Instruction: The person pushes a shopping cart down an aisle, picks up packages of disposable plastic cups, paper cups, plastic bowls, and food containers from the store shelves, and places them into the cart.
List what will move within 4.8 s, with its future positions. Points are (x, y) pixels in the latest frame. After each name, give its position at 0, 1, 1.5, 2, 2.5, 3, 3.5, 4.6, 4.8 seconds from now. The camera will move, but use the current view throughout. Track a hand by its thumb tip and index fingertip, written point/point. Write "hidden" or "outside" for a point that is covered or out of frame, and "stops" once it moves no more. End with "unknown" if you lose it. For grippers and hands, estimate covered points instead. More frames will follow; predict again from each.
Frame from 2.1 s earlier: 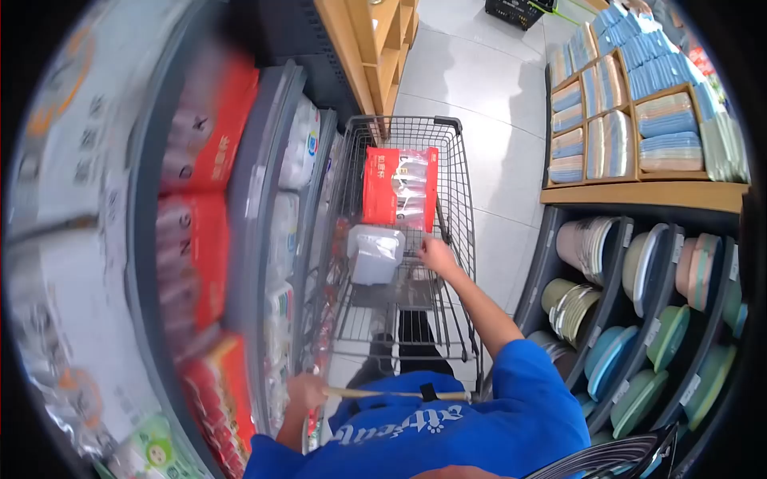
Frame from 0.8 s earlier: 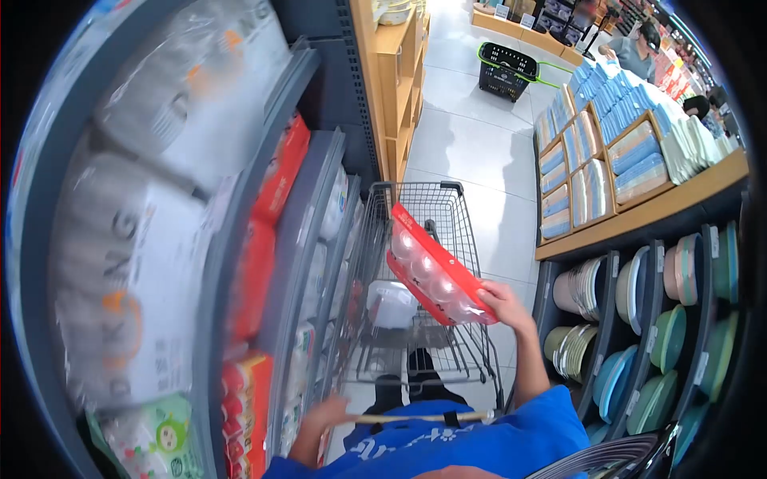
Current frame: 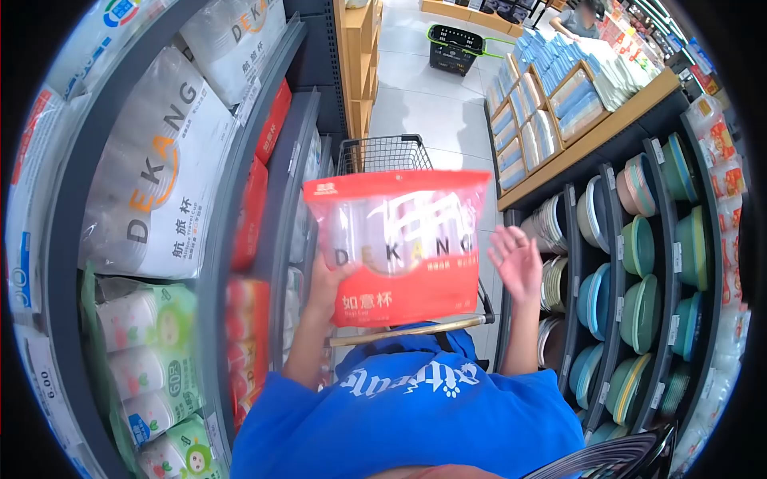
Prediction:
wire shopping cart: (389, 162) (389, 162) (389, 162) (389, 162) (389, 162) (389, 162) (389, 162) (376, 278) (386, 296)
red pack of plastic cups: (399, 247) (386, 240) (423, 289) (441, 283) (336, 146) (281, 124) (288, 112) (282, 128) (282, 128)
left hand: (357, 266)/(347, 241) (349, 274)/(346, 248) (371, 295)/(357, 277) (394, 304)/(374, 276) (326, 212)/(286, 196) (285, 157)/(266, 161) (282, 147)/(266, 151) (333, 348)/(330, 344) (335, 355)/(331, 349)
right hand: (530, 240)/(510, 229) (463, 283)/(467, 236) (480, 247)/(495, 221) (468, 254)/(478, 229) (459, 255)/(460, 238) (450, 264)/(447, 253) (458, 312)/(463, 295) (464, 333)/(463, 329) (457, 337)/(463, 331)

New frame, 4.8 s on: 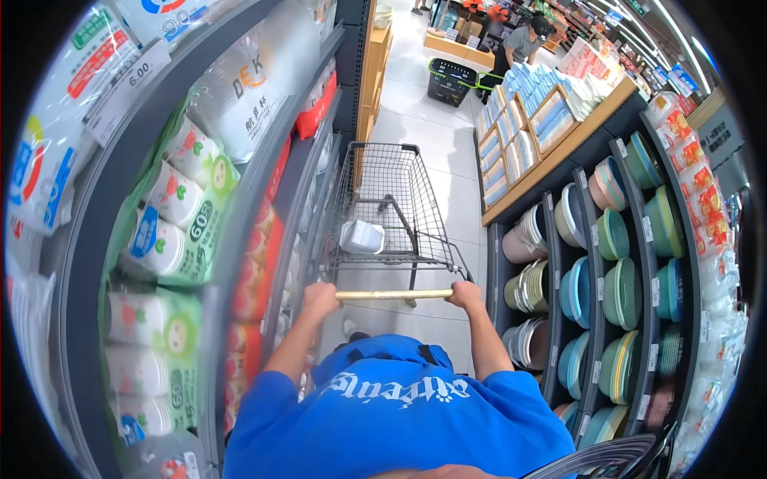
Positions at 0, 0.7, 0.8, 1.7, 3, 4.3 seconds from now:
wire shopping cart: (393, 218) (431, 306) (433, 319) (407, 432) outside outside
left hand: (333, 302)/(329, 297) (335, 376)/(328, 370) (341, 391)/(334, 385) (360, 475)/(357, 470) outside outside
right hand: (448, 298)/(454, 294) (453, 373)/(457, 364) (459, 378)/(461, 371) (469, 445)/(466, 439) outside outside

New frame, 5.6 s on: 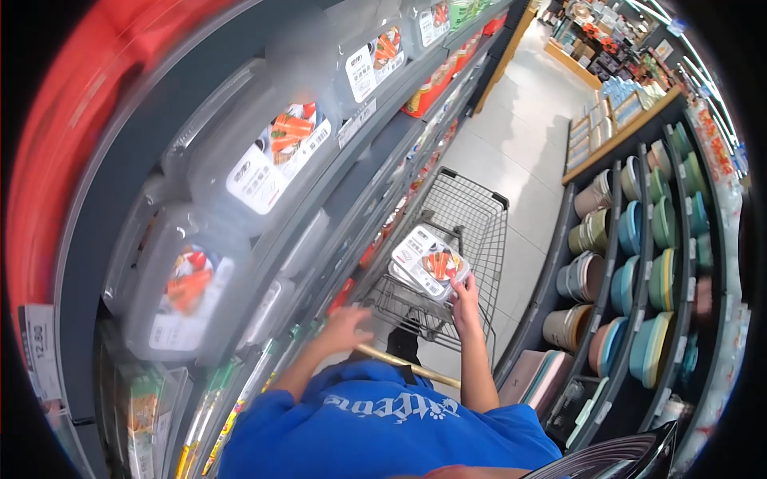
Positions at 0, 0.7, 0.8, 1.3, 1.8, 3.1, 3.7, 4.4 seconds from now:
pack of clear plastic food containers: (430, 262) (419, 289) (415, 287) (395, 292) (391, 300) (308, 252) (300, 240) (300, 240)
left hand: (369, 336)/(368, 316) (359, 313)/(366, 270) (352, 312)/(358, 272) (310, 330)/(331, 279) (310, 335)/(325, 286) (286, 295)/(285, 303) (298, 310)/(292, 316) outside
right hand: (453, 280)/(459, 268) (472, 318)/(471, 266) (472, 311)/(465, 266) (465, 316)/(456, 266) (462, 323)/(456, 272) (328, 215)/(326, 194) (375, 279)/(387, 251) (444, 355)/(452, 347)

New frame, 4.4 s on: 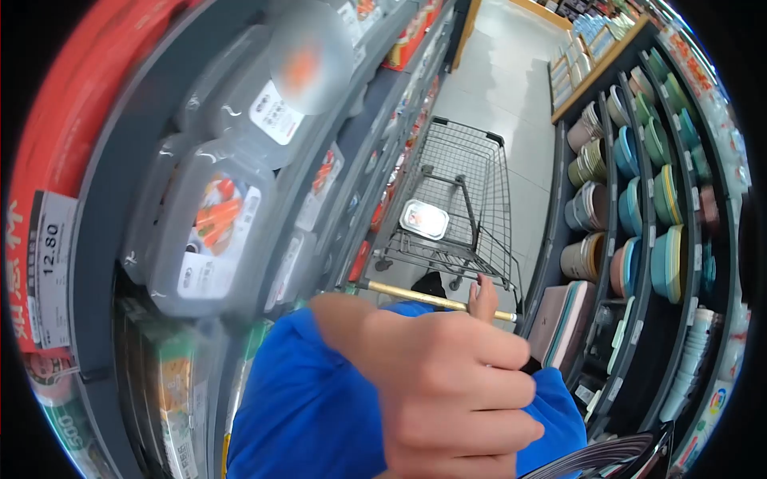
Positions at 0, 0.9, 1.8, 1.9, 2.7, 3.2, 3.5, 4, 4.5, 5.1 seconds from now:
wire shopping cart: (453, 210) (467, 189) (500, 131) (503, 127) (506, 78) (505, 51) (505, 41) (508, 26) (501, 23) (498, 21)
left hand: (532, 424)/(508, 423) (403, 265)/(397, 267) (443, 177)/(434, 175) (448, 167)/(440, 166) (470, 110)/(467, 113) (482, 82)/(480, 84) (481, 69)/(477, 71) (483, 45)/(478, 48) (478, 43)/(477, 44) (470, 42)/(468, 45)
right hand: (473, 285)/(479, 276) (509, 275)/(512, 280) (536, 195)/(537, 201) (539, 187)/(540, 194) (547, 129)/(549, 133) (550, 96)/(552, 100) (549, 81)/(551, 85) (539, 68)/(543, 72) (534, 66)/(538, 70) (529, 61)/(533, 66)

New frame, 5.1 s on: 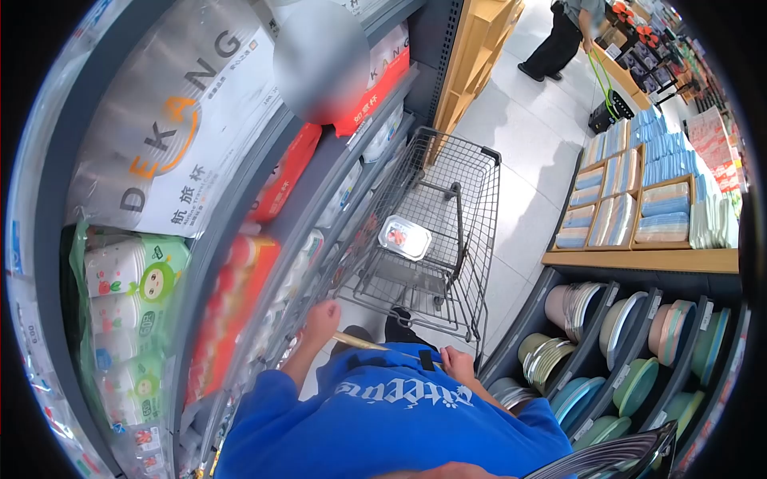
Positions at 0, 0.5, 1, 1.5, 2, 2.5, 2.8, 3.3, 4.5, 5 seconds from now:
wire shopping cart: (425, 245) (407, 268) (397, 276) (394, 273) (400, 271) (401, 275) (372, 386) stops
white pack of clear plastic cups: (340, 195) (340, 195) (344, 204) (347, 199) (348, 200) (360, 210) (399, 246) (412, 263) (441, 246) (442, 254)
left hand: (338, 308)/(337, 308) (327, 215)/(322, 219) (323, 221)/(327, 226) (323, 220)/(329, 222) (318, 238)/(320, 232) (351, 248)/(351, 240) (332, 244)/(340, 242) (314, 247)/(326, 221) (296, 278)/(330, 259) (382, 358)/(385, 306)
right hand: (442, 351)/(446, 357) (444, 352)/(447, 360) (443, 351)/(444, 356) (444, 352)/(446, 355) (445, 353)/(446, 355) (445, 352)/(446, 355) (438, 352)/(461, 342) (448, 360)/(462, 321) (479, 388)/(477, 348) (387, 360)/(434, 347)

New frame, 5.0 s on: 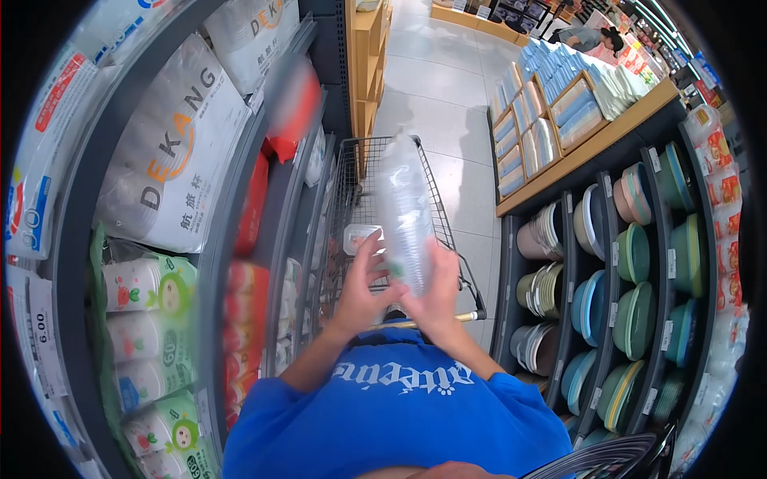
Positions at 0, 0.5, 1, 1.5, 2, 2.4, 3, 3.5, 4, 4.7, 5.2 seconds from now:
wire shopping cart: (389, 239) (389, 239) (389, 239) (389, 239) (392, 219) (399, 216) (408, 237) (387, 289) (379, 332) (398, 382) (389, 409)
white pack of clear plastic cups: (404, 216) (375, 212) (386, 215) (400, 233) (424, 227) (401, 231) (391, 238) stops
left hand: (396, 274)/(378, 233) (346, 247)/(339, 222) (332, 255)/(339, 217) (349, 250)/(349, 235) (363, 316)/(354, 314) (362, 308)/(357, 310) (374, 312)/(367, 316) (352, 355)/(344, 350) (334, 392)/(332, 385) (358, 449)/(359, 430) (377, 476)/(379, 456)
right hand: (401, 281)/(430, 241) (396, 285)/(404, 255) (457, 261)/(469, 236) (462, 257)/(448, 245) (423, 234)/(443, 226) (412, 256)/(414, 250) (452, 299)/(455, 299) (421, 351)/(432, 336) (442, 382)/(439, 375) (442, 430)/(437, 423) (449, 449)/(445, 445)

